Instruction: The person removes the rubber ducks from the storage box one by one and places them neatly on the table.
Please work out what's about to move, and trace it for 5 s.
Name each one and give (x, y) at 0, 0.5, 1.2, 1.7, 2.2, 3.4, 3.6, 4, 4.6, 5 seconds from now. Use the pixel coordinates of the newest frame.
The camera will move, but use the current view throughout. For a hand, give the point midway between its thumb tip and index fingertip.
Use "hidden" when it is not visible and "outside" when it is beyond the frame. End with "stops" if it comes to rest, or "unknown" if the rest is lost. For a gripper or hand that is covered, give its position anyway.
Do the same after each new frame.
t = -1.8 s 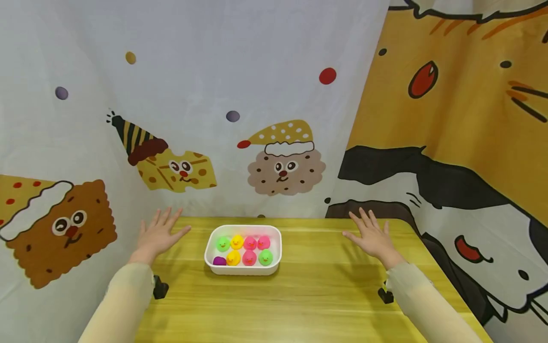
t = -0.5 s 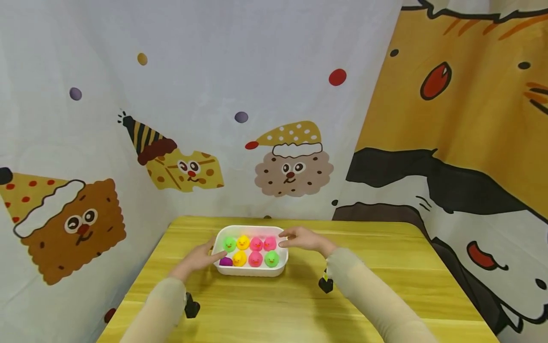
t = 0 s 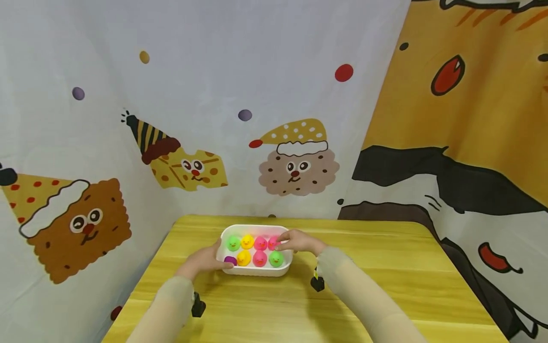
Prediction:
green rubber duck: (276, 259) (276, 259) (276, 259) (275, 259) (275, 259) (280, 243) (284, 240) (292, 237) (304, 235) (308, 236)
right hand: (276, 246) (274, 252) (275, 259) (275, 259) (275, 259) (281, 242) (285, 240) (294, 236) (305, 235) (310, 238)

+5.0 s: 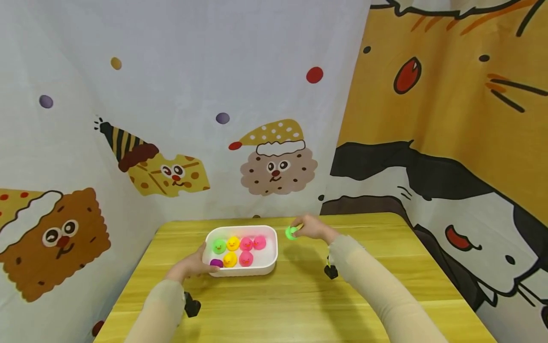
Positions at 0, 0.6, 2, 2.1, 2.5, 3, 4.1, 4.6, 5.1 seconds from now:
green rubber duck: (290, 232) (292, 239) stops
right hand: (293, 234) (294, 240) (294, 243) (294, 243) (293, 244) (293, 243) (271, 234) (255, 241) (249, 248)

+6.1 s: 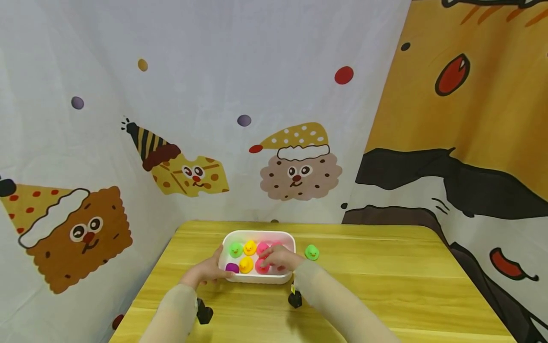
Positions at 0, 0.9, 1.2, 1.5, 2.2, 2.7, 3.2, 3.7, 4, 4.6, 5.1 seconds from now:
pink rubber duck: (262, 267) (261, 266) (261, 266) (261, 263) (263, 252) (267, 250) (274, 245) (285, 238) (293, 236) (308, 235) (319, 240)
right hand: (260, 264) (260, 266) (260, 265) (260, 262) (264, 253) (268, 249) (273, 243) (285, 236) (294, 235) (310, 234) (321, 238)

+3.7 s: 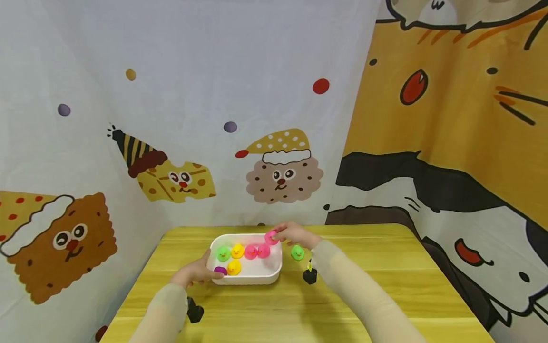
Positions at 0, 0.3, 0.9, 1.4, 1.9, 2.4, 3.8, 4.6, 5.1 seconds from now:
pink rubber duck: (271, 238) (279, 236) (293, 235) (304, 239) (309, 243) (312, 245) (313, 250) stops
right hand: (271, 237) (280, 235) (295, 233) (306, 237) (311, 241) (314, 243) (314, 251) (314, 252) (313, 245)

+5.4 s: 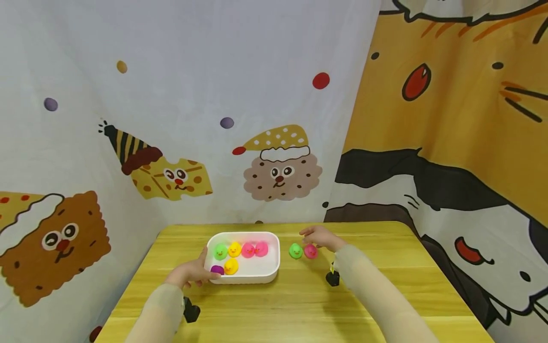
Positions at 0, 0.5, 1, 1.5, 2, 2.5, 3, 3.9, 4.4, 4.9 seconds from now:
yellow rubber duck: (230, 267) (230, 267) (230, 267) (230, 267) (230, 267) (230, 267) (230, 267) (230, 268) (232, 266) (239, 258)
right hand: (302, 239) (284, 237) (266, 244) (260, 246) (253, 245) (239, 259) (231, 262) (227, 268) (230, 266) (238, 258)

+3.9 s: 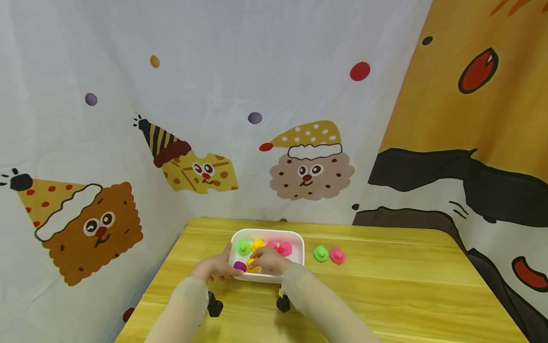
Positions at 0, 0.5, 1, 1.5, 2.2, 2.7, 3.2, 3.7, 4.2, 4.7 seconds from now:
yellow rubber duck: (253, 266) (254, 264) (261, 257) (270, 255) (280, 251) (293, 246) (304, 241) (316, 239) (328, 240) (338, 242)
right hand: (250, 265) (253, 264) (260, 257) (269, 253) (280, 249) (293, 244) (304, 239) (317, 237) (330, 238) (339, 241)

